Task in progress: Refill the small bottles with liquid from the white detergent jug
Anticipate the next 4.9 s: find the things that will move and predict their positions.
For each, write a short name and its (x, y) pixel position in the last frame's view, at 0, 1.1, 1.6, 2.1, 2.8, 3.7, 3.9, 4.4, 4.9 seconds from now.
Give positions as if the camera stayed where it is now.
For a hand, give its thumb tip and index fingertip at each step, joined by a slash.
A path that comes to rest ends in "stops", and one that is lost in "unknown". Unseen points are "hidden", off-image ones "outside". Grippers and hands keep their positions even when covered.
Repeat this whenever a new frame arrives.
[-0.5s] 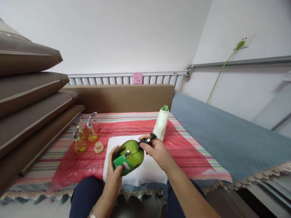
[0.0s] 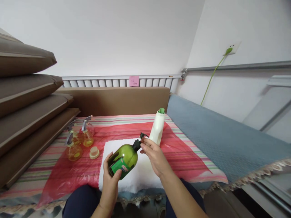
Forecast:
green plastic bottle with green label: (123, 161) (108, 177) (124, 166) (128, 166) (136, 160) (132, 157) (132, 157) (131, 155) (130, 154)
black pump head with tube: (137, 144) (146, 154) stops
left hand: (119, 166)/(111, 153) (86, 167)/(110, 155) (113, 160)/(127, 158) (128, 164)/(125, 155) (131, 174)/(131, 153) (138, 173)/(120, 151) (138, 173)/(119, 152) (137, 171)/(120, 151) (131, 167)/(121, 151)
right hand: (140, 144)/(139, 141) (144, 156)/(145, 155) (122, 182)/(128, 147) (125, 176)/(133, 150) (144, 154)/(140, 141) (144, 148)/(135, 144) (143, 147)/(134, 144) (142, 147)/(135, 143) (140, 149)/(137, 143)

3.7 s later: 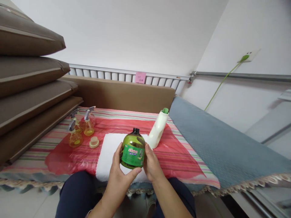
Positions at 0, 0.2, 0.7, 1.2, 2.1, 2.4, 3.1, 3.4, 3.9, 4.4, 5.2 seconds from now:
green plastic bottle with green label: (134, 150) (133, 150) (132, 149) (131, 147) (130, 147) (131, 148) (130, 149) (130, 149) (130, 149) (130, 148) (129, 144)
left hand: (138, 166)/(122, 143) (138, 165)/(121, 143) (137, 164)/(122, 143) (133, 159)/(123, 143) (126, 159)/(125, 144) (125, 162)/(126, 146) (123, 162)/(127, 145) (122, 161)/(127, 146) (122, 160)/(128, 145) (122, 160)/(127, 146) (131, 156)/(119, 142)
right hand: (146, 143)/(137, 138) (146, 143)/(136, 138) (145, 142)/(137, 138) (142, 144)/(139, 137) (141, 145)/(139, 136) (141, 146)/(140, 136) (139, 148)/(139, 137) (138, 149)/(139, 137) (138, 148)/(139, 136) (140, 148)/(139, 137) (138, 155)/(139, 142)

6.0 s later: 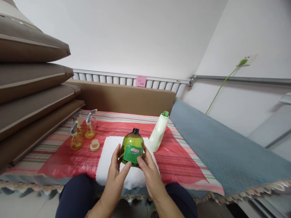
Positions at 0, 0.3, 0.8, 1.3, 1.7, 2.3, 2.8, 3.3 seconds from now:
green plastic bottle with green label: (133, 148) (132, 147) (130, 148) (130, 146) (132, 149) (135, 150) (123, 159) (115, 152)
left hand: (128, 160)/(120, 145) (126, 158)/(122, 145) (122, 156)/(122, 146) (123, 155)/(122, 145) (125, 158)/(123, 146) (128, 157)/(125, 146) (126, 161)/(117, 147) (118, 154)/(109, 143)
right hand: (140, 155)/(143, 142) (140, 156)/(142, 144) (139, 159)/(141, 146) (140, 157)/(141, 145) (138, 158)/(142, 143) (139, 158)/(144, 145) (128, 175)/(133, 154) (148, 156)/(149, 156)

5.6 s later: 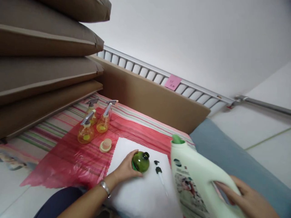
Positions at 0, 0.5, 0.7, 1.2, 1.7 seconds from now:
white detergent jug with green spout: (202, 185) (210, 199) (209, 196) (201, 189) (199, 186)
right hand: (217, 182)/(215, 184) (206, 184)/(203, 175) (204, 181)/(200, 171) (198, 178)/(195, 167) (197, 175)/(193, 164)

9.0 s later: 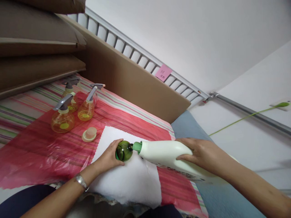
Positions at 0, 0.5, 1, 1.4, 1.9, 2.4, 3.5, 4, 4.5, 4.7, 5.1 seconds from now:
green plastic bottle with green label: (124, 151) (124, 150) (124, 150) (123, 150) (121, 154) (119, 160) stops
black pump head with tube: hidden hidden hidden hidden (145, 154) (145, 154) (145, 154) (145, 154) (145, 154) (144, 154) (155, 146)
white detergent jug with green spout: (178, 159) (178, 158) (179, 159) (173, 163) (177, 164) (172, 145) stops
left hand: (123, 163)/(125, 140) (123, 163)/(124, 140) (123, 163)/(124, 140) (123, 163)/(123, 139) (122, 166)/(119, 143) (120, 169)/(114, 149) (122, 167)/(114, 148) (123, 170)/(116, 150) (122, 171)/(115, 150) stops
right hand: (177, 154)/(176, 146) (178, 153)/(175, 144) (177, 154)/(176, 145) (176, 158)/(173, 147) (190, 159)/(189, 157) (177, 149)/(177, 153) unknown

